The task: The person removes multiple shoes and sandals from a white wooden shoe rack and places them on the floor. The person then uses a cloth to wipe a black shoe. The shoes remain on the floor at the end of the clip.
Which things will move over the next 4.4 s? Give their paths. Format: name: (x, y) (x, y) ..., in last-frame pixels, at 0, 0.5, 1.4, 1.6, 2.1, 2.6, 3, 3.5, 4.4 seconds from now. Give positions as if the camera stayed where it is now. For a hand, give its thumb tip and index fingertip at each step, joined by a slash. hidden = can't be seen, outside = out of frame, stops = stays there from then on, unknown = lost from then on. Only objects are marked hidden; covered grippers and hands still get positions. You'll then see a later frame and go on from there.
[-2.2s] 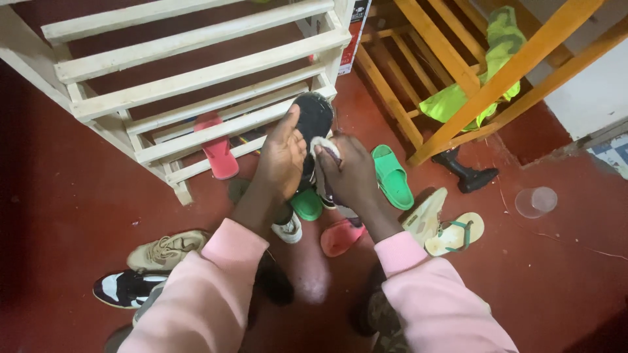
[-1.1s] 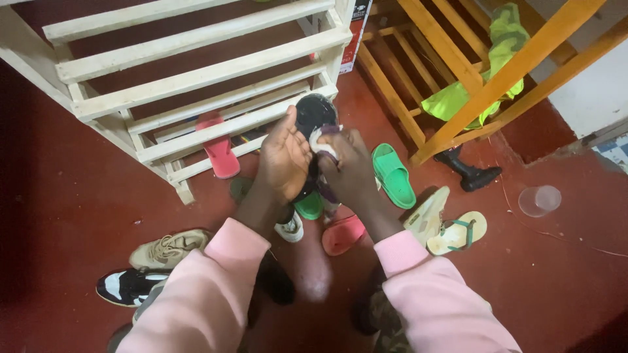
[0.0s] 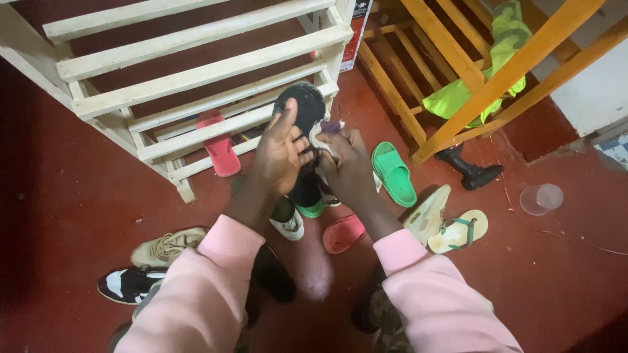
black shoe: (303, 142) (303, 139) (297, 137) (297, 145) (302, 145) (303, 149) (301, 167) (304, 167) (289, 148)
purple and white cloth: (326, 135) (323, 133) (324, 132) (329, 128) (336, 130) (323, 132) (322, 138) (338, 132) (306, 172)
left hand: (286, 102)/(302, 98) (279, 103)/(296, 98) (288, 115)/(297, 104) (288, 116)/(298, 107) (294, 120)/(301, 118) (294, 122)/(305, 109) (295, 124)/(307, 116) (299, 124)/(311, 114) (267, 117)/(270, 104)
right hand: (324, 157)/(322, 138) (325, 153)/(320, 137) (335, 142)/(343, 113) (343, 140)/(346, 119) (357, 139)/(350, 120) (317, 150)/(327, 113) (328, 151)/(326, 122) (330, 137)/(351, 118) (302, 185)/(303, 164)

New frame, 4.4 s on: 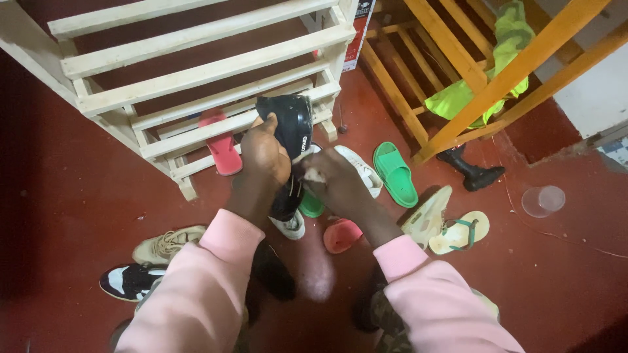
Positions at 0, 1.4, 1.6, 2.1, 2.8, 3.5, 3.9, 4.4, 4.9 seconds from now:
black shoe: (291, 147) (306, 152) (293, 161) (306, 158) (316, 161) stops
purple and white cloth: (308, 171) (323, 141) (331, 141) (338, 142) (347, 141) (328, 149) (335, 141) (336, 142) (351, 139)
left hand: (270, 115)/(274, 102) (296, 128)/(304, 136) (301, 133)/(301, 141) (300, 136)/(298, 143) (321, 136)/(321, 131) (303, 120)/(311, 136) (309, 120)/(318, 141) (310, 117)/(321, 145) (300, 133)/(309, 140)
right hand: (304, 184)/(306, 163) (316, 148)/(323, 129) (320, 141)/(325, 135) (330, 138)/(324, 131) (348, 127)/(339, 124) (321, 149)/(324, 142) (330, 139)/(332, 133) (330, 141)/(334, 138) (350, 134)/(353, 130)

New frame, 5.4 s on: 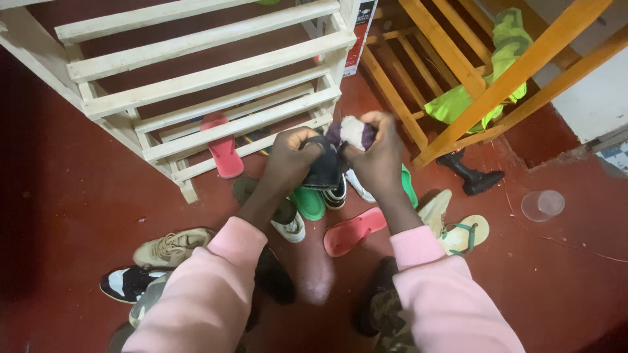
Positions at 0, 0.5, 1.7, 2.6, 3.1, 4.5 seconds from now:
black shoe: (321, 165) (327, 163) (330, 169) (328, 168) (323, 178) (313, 168)
purple and white cloth: (351, 132) (341, 130) (340, 136) (361, 127) (328, 144) (332, 153)
left hand: (321, 146)/(326, 149) (328, 151)/(329, 145) (336, 161)/(333, 146) (315, 131)/(327, 140) (324, 151)/(332, 145) (313, 138)/(319, 141)
right hand: (345, 143)/(367, 118) (338, 136)/(342, 124) (333, 140)/(345, 127) (354, 127)/(366, 118) (324, 149)/(324, 134) (328, 155)/(326, 142)

